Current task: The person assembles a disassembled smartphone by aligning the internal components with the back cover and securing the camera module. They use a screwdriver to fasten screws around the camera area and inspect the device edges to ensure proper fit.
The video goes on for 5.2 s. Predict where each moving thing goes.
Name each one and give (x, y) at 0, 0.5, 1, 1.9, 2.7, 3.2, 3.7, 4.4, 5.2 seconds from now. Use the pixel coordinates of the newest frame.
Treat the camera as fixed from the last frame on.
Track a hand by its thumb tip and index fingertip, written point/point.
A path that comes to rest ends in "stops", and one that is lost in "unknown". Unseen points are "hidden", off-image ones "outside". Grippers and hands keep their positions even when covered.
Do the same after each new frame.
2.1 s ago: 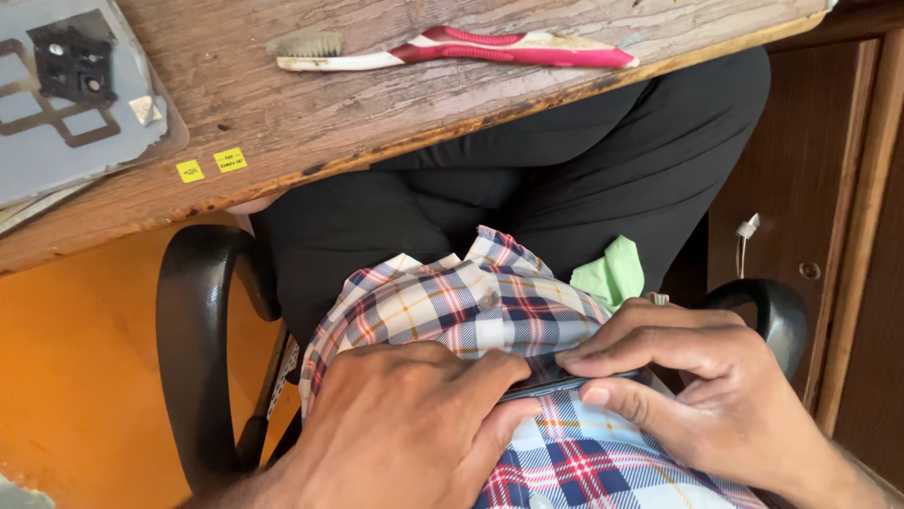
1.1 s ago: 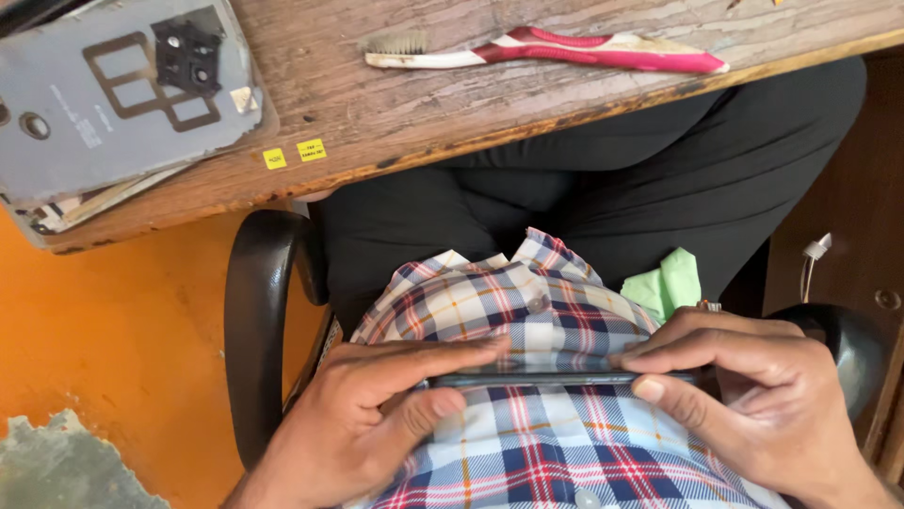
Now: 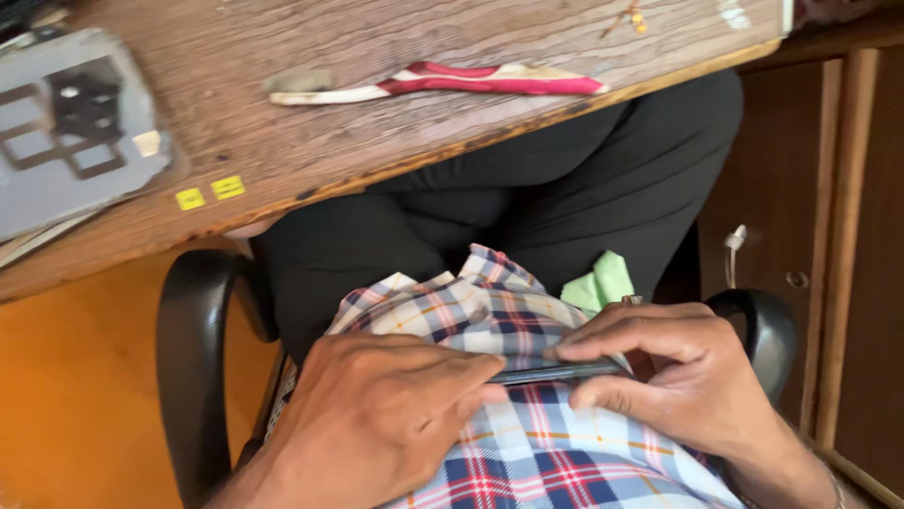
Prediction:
black Oppo smartphone: (530, 375) (518, 375) (509, 376) (520, 369) (521, 353) (598, 347) (579, 371) (532, 392) (552, 373)
left hand: (486, 407)/(490, 365) (484, 397)/(479, 371) (486, 396)/(482, 371) (482, 394)/(484, 370) (478, 376)/(476, 350) (571, 399)/(573, 315) (508, 372)/(525, 341) (510, 410)/(516, 377) (525, 385)/(533, 355)
right hand: (580, 402)/(570, 353) (572, 389)/(570, 359) (582, 393)/(555, 364) (605, 413)/(528, 371) (589, 384)/(582, 321) (640, 392)/(658, 351) (596, 413)/(599, 348) (557, 413)/(552, 375) (621, 396)/(610, 344)

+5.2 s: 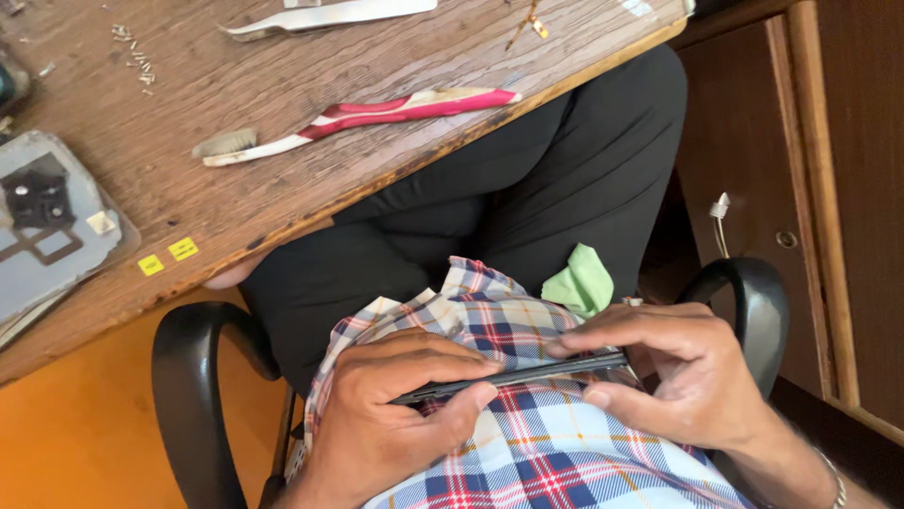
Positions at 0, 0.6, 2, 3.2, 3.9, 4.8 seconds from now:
black Oppo smartphone: (516, 378) (521, 369) (410, 446) (498, 444) (506, 297) (379, 323)
left hand: (488, 394)/(491, 363) (480, 386)/(480, 359) (369, 494)/(372, 396) outside (406, 444)/(302, 384) (381, 319)/(368, 214)
right hand: (588, 391)/(572, 341) (606, 382)/(587, 314) (443, 489)/(440, 398) (650, 310)/(431, 374) (670, 221)/(423, 294) (444, 418)/(382, 321)

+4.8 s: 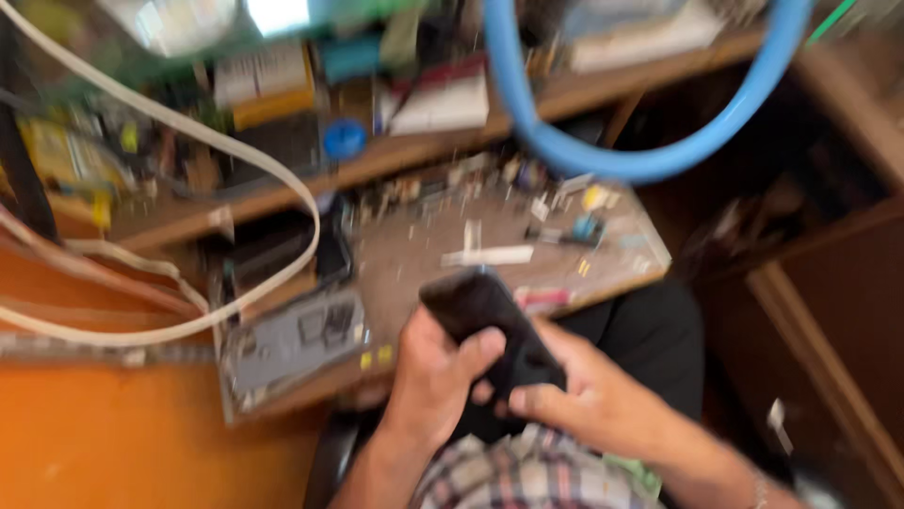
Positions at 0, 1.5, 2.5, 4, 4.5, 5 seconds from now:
black Oppo smartphone: (492, 336) (460, 359) (452, 346) (481, 336) (491, 339) (490, 341)
left hand: (498, 312)/(493, 285) (445, 381)/(430, 349) (428, 363)/(410, 332) (485, 322)/(476, 300) (500, 321)/(491, 303) (516, 337)/(511, 321)
right hand: (519, 405)/(490, 353) (512, 377)/(529, 340) (532, 360)/(546, 332) (519, 346)/(510, 306) (530, 346)/(524, 305) (539, 357)/(541, 323)

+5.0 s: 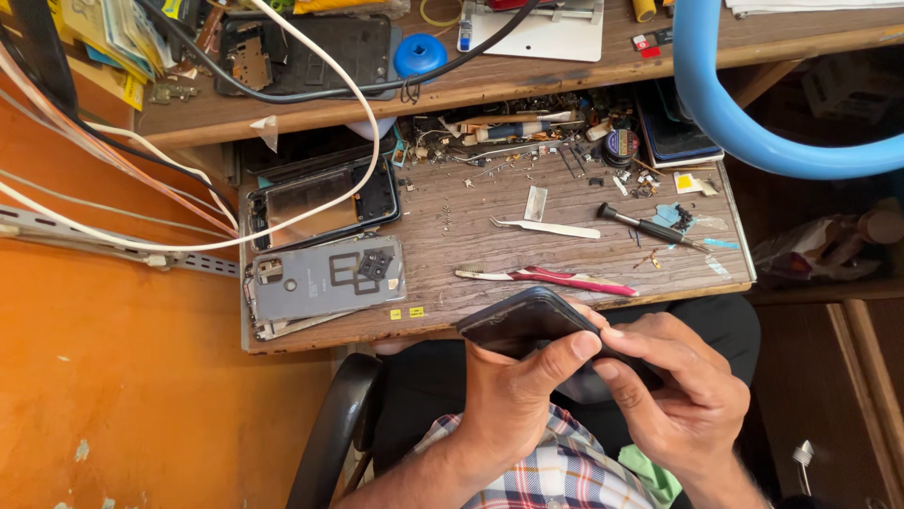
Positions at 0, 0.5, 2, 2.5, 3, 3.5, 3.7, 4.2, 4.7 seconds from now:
black Oppo smartphone: (551, 336) (550, 334) (546, 328) (545, 324) (523, 333) (477, 325) (440, 324) (438, 330) (443, 348)
pink and white toothbrush: (545, 277) (545, 277) (545, 277) (545, 277) (545, 277) (545, 277) (545, 277) (547, 220) (543, 190)
curved silver tweezers: (548, 228) (548, 228) (548, 228) (548, 228) (548, 228) (548, 228) (548, 228) (562, 210) (552, 177)
black precision screwdriver: (651, 229) (651, 229) (651, 229) (651, 229) (651, 229) (651, 229) (651, 229) (711, 242) (691, 246)
left hand: (589, 342)/(586, 323) (578, 321)/(576, 312) (573, 310)/(564, 296) (574, 307)/(568, 292) (544, 311)/(542, 296) (480, 342)/(488, 331) (445, 343)/(451, 336) (440, 345)/(448, 344) (446, 362)/(453, 353)
right hand: (596, 365)/(611, 332) (596, 349)/(607, 307) (591, 343)/(600, 305) (589, 342)/(596, 300) (562, 370)/(563, 359) (543, 330)/(539, 321) (573, 285)/(566, 244) (581, 233)/(579, 218) (563, 198)/(563, 186)

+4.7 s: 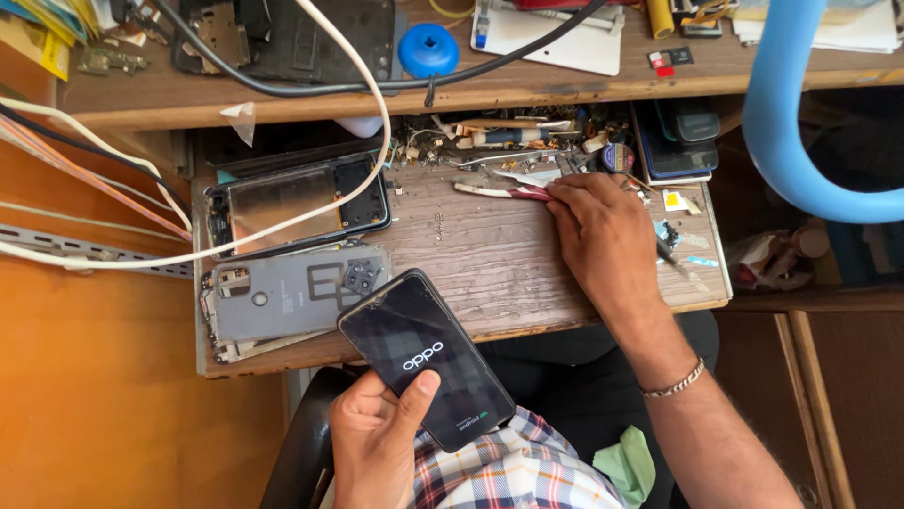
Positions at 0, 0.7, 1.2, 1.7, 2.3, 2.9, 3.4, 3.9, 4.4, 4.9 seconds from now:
black Oppo smartphone: (427, 361) (411, 307) (403, 308) (396, 309) (396, 336) (435, 323) (492, 327) (510, 239) stops
pink and white toothbrush: (534, 194) (519, 173) stops
curved silver tweezers: (534, 178) (521, 161) stops
black precision screwdriver: (664, 252) (624, 213) stops
yellow and white LCD combo packet: hidden hidden hidden hidden (521, 281) (465, 264) stops
left hand: (431, 377)/(437, 365) (427, 319)/(423, 298) unknown
right hand: (553, 203)/(553, 190) (567, 251)/(559, 229) outside outside (613, 280)/(600, 284) (600, 285)/(612, 263) (557, 347)/(556, 311) (531, 256)/(517, 245) (547, 290)/(511, 273) (504, 310)/(481, 304)

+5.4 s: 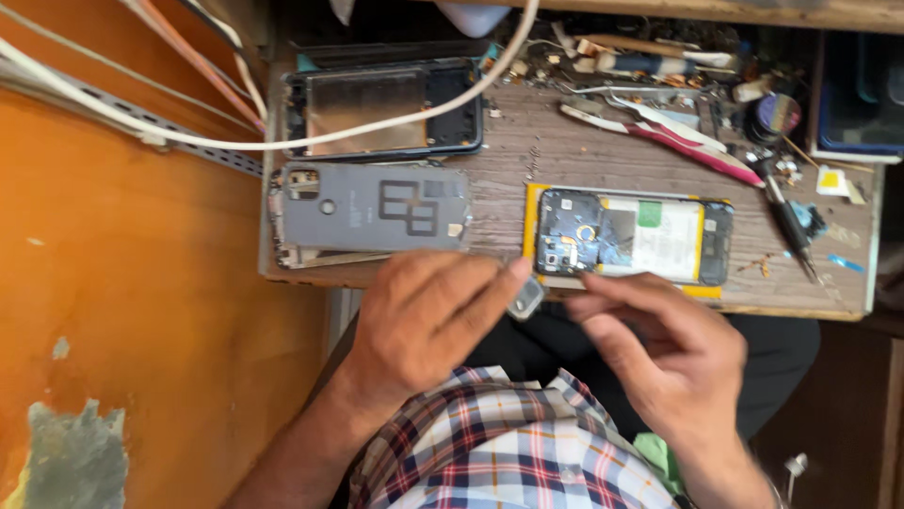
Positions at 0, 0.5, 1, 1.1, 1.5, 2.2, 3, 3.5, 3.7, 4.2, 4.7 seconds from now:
small square camera lens cover: (525, 297) (556, 312) (550, 325) (555, 332) (555, 342) (578, 293) (563, 345) (563, 305) (568, 289) (559, 255) (562, 259)
left hand: (494, 297)/(516, 262) (522, 328)/(528, 284) (532, 323)/(541, 311) (533, 325)/(542, 316) (545, 338)/(550, 319) (506, 305)/(517, 277) (543, 337)/(550, 326) (549, 315)/(555, 307) (541, 308)/(553, 294) (525, 308)/(526, 275) (542, 296)/(535, 262)
right hand: (588, 326)/(597, 279) (580, 329)/(583, 300) (576, 347)/(586, 298) (575, 354)/(586, 299) (565, 366)/(575, 314) (585, 321)/(599, 268) (584, 358)/(582, 302) (564, 333)/(595, 285) (570, 307)/(590, 268) (566, 273)/(563, 239) (577, 284)/(560, 247)

